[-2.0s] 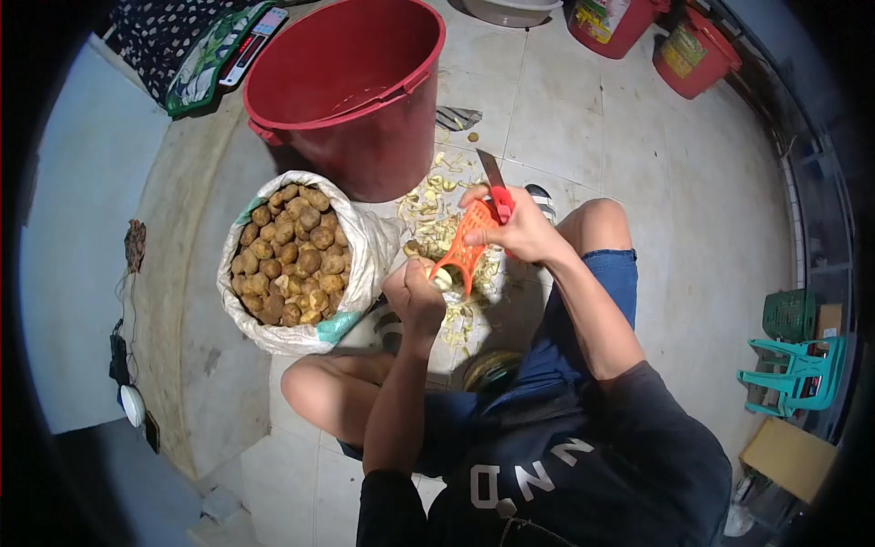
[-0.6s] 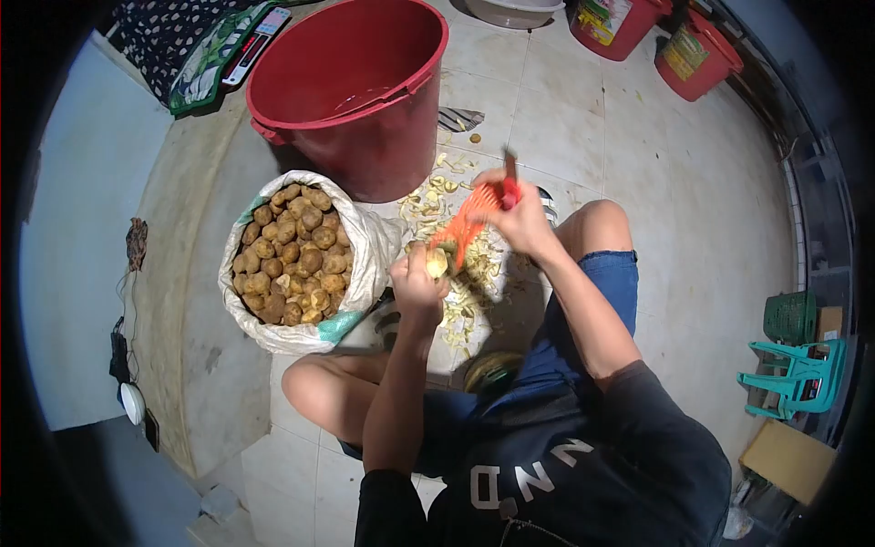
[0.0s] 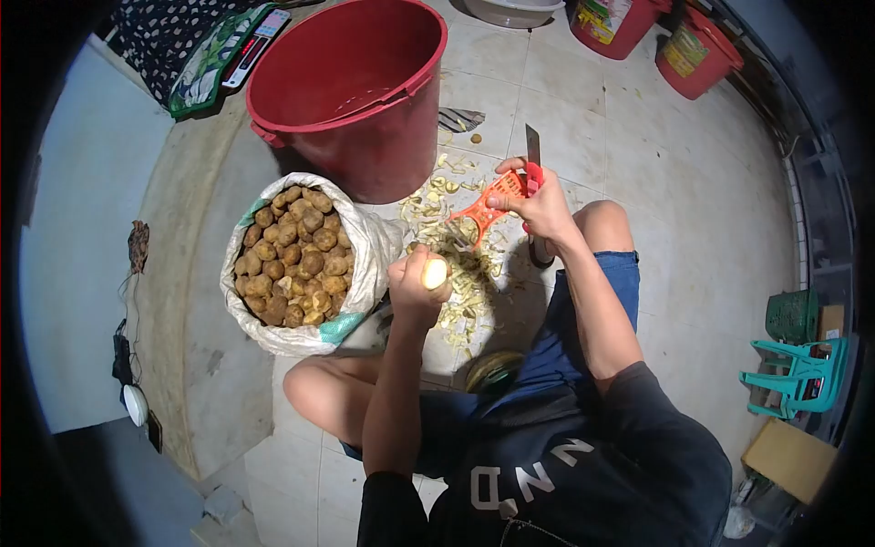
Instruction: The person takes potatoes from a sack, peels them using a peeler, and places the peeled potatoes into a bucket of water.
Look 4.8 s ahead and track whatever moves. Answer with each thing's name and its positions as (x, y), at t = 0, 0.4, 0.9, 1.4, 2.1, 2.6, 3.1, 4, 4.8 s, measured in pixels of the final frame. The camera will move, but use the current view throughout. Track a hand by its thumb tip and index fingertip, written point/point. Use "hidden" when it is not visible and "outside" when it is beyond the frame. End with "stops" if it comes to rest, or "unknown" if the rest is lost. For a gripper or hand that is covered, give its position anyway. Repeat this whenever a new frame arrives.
orange vegetable peeler: (485, 209) (505, 209) (505, 217) (496, 219) (479, 222) (469, 232) (476, 220) (467, 237) (471, 228)
red-handled knife: (533, 168) (551, 169) (539, 178) (521, 186) (504, 190) (497, 196) (506, 183) (500, 192) (504, 183)
small potato: (433, 273) (316, 98) hidden hidden hidden hidden hidden hidden hidden
round potato: hidden hidden hidden hidden (315, 200) (443, 260) stops
left hand: (417, 245)/(437, 265) (322, 130)/(364, 105) (302, 216)/(290, 210) (298, 195)/(285, 204) (303, 203)/(303, 185) (443, 268)/(437, 238) stops
right hand: (488, 201)/(498, 178) (508, 203)/(517, 179) (509, 203)/(520, 182) (499, 205)/(508, 183) (481, 217)/(496, 191) (465, 233)/(471, 207) (471, 221)/(481, 197) (465, 238)/(472, 205) (468, 232)/(476, 201)

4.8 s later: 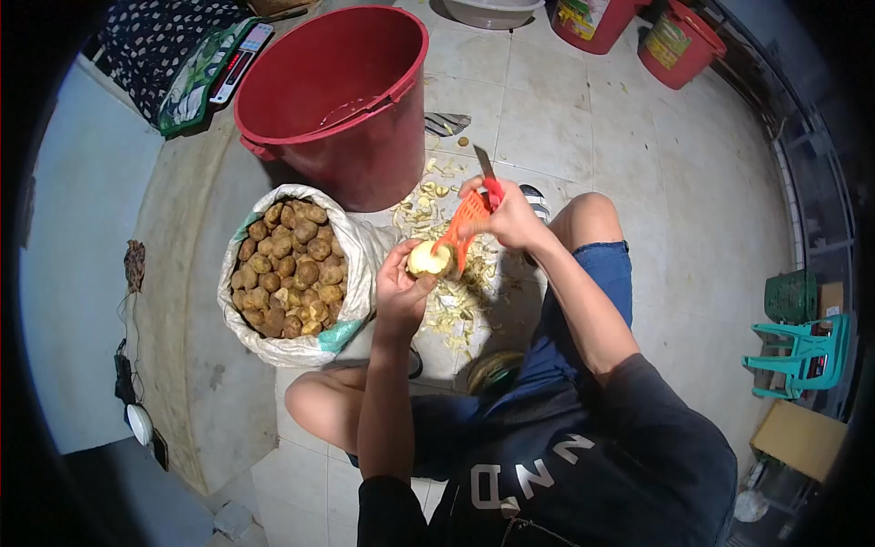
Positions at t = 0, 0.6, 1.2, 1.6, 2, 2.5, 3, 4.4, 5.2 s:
orange vegetable peeler: (461, 228) (473, 209) (459, 231) (472, 207) (463, 226) (465, 221) (469, 213) (477, 203) (466, 215)
red-handled knife: (491, 182) (510, 171) (492, 186) (510, 171) (492, 183) (496, 179) (505, 174) (512, 164) (510, 175)
left hand: (433, 273)/(421, 241) (424, 274)/(424, 238) (433, 269)/(427, 236) (428, 273)/(424, 236) (436, 273)/(427, 238) (430, 271)/(423, 234) (422, 261)/(423, 233) (427, 276)/(418, 244) (407, 256)/(420, 238)
right hand: (459, 233)/(464, 202) (469, 211)/(478, 186) (459, 225)/(465, 195) (468, 209)/(478, 183) (460, 232)/(467, 199) (462, 231)/(469, 198) (465, 214)/(476, 184) (476, 200)/(483, 180) (463, 210)/(474, 184)

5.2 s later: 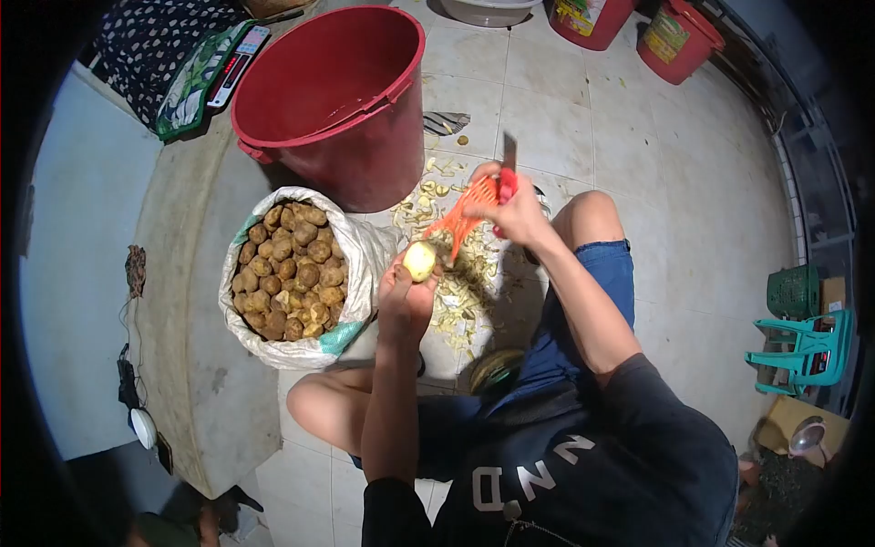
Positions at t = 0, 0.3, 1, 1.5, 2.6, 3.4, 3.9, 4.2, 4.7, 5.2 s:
orange vegetable peeler: (465, 216) (459, 231) (473, 215) (461, 209) (482, 193) (509, 199) (490, 206) (485, 205) (488, 208) (497, 214)
red-handled knife: (509, 175) (498, 188) (508, 162) (498, 167) (523, 154) (530, 164) (504, 174) (500, 172) (503, 173) (513, 180)
round potato: (420, 260) (425, 265) (428, 272) (422, 268) (402, 257) (318, 129) hidden hidden hidden hidden
left hand: (405, 258)/(419, 240) (412, 263)/(417, 243) (428, 273)/(423, 253) (429, 284)/(415, 248) (365, 257)/(409, 240) (359, 176)/(361, 175) (272, 232)/(269, 232) (303, 205)/(289, 204) (306, 210)/(297, 212) (124, 281)/(114, 310)
right hand: (462, 210)/(472, 184) (456, 225)/(465, 195) (473, 207)/(478, 179) (457, 205)/(466, 179) (483, 188)/(492, 162) (511, 190)/(519, 168) (490, 197)/(493, 173) (486, 195)/(492, 174) (489, 196)/(493, 174) (500, 201)/(505, 180)

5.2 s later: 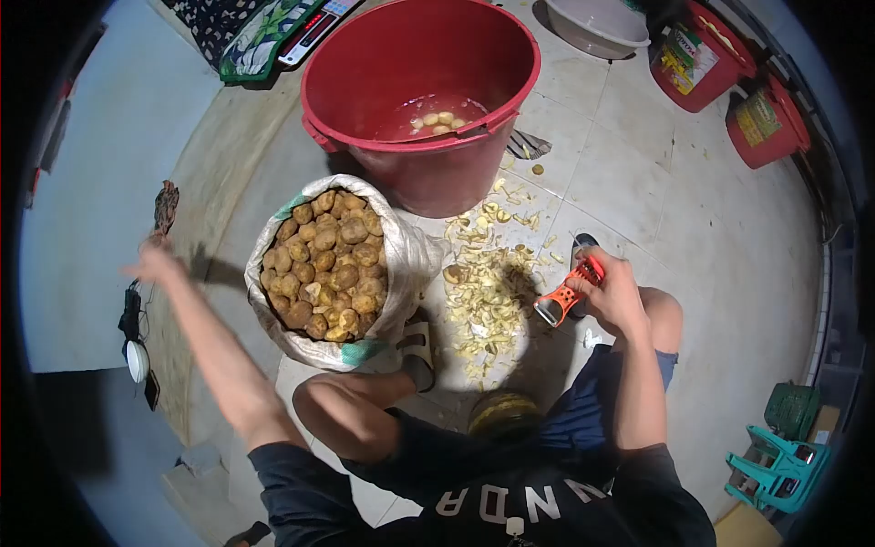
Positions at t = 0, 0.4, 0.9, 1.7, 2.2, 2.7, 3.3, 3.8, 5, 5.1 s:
orange vegetable peeler: (565, 294) (560, 298) (557, 291) (520, 296) (519, 308) (532, 318) (551, 295) (551, 291) (543, 314) (561, 288)
red-handled knife: (592, 264) (585, 266) (582, 261) (562, 263) (555, 274) (572, 284) (597, 267) (598, 263) (587, 280) (609, 262)
oval potato: hidden hidden hidden (474, 306) (486, 337) (496, 346) (491, 341) (493, 344) (495, 353) (488, 357)
left hand: (147, 238)/(131, 262) (257, 217)/(260, 215) (329, 231)/(324, 225) (466, 318)/(473, 280) (483, 358)/(486, 311) (493, 371)/(495, 315) (485, 363)/(493, 317) (487, 372)/(500, 320) (487, 378)/(497, 325) (476, 382)/(491, 326)
right hand: (572, 282)/(584, 261) (567, 285)/(578, 263) (561, 281)/(573, 260) (518, 297)/(533, 275) (515, 312)/(531, 282) (528, 317)/(546, 287) (545, 295)/(563, 268) (545, 295)/(562, 269) (539, 317)/(556, 288) (558, 289)/(572, 265)

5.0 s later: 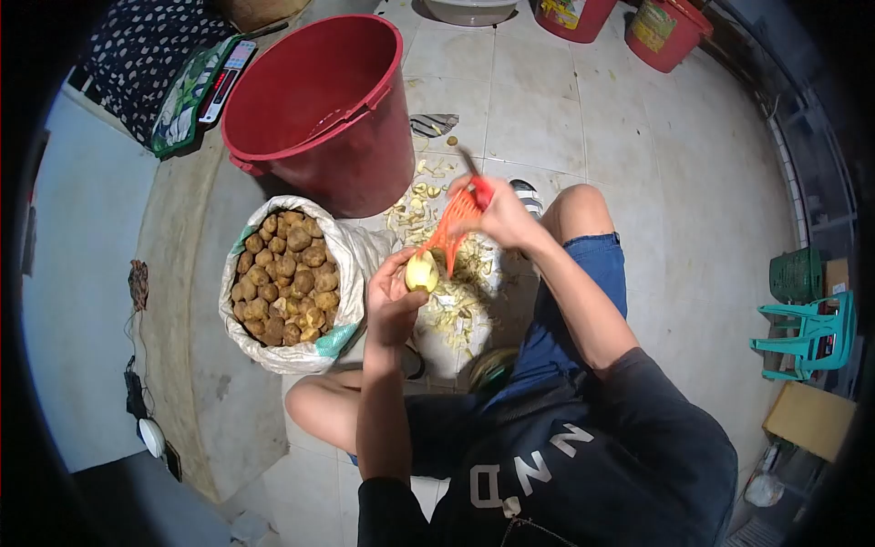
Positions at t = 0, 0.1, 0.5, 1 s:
orange vegetable peeler: (453, 226) (466, 203) (446, 234) (447, 236)
red-handled knife: (479, 182) (499, 165) (471, 188) (473, 188)
right hand: (449, 229)/(455, 200) (462, 203)/(470, 182) (441, 237)/(445, 208) (443, 240)/(447, 206)

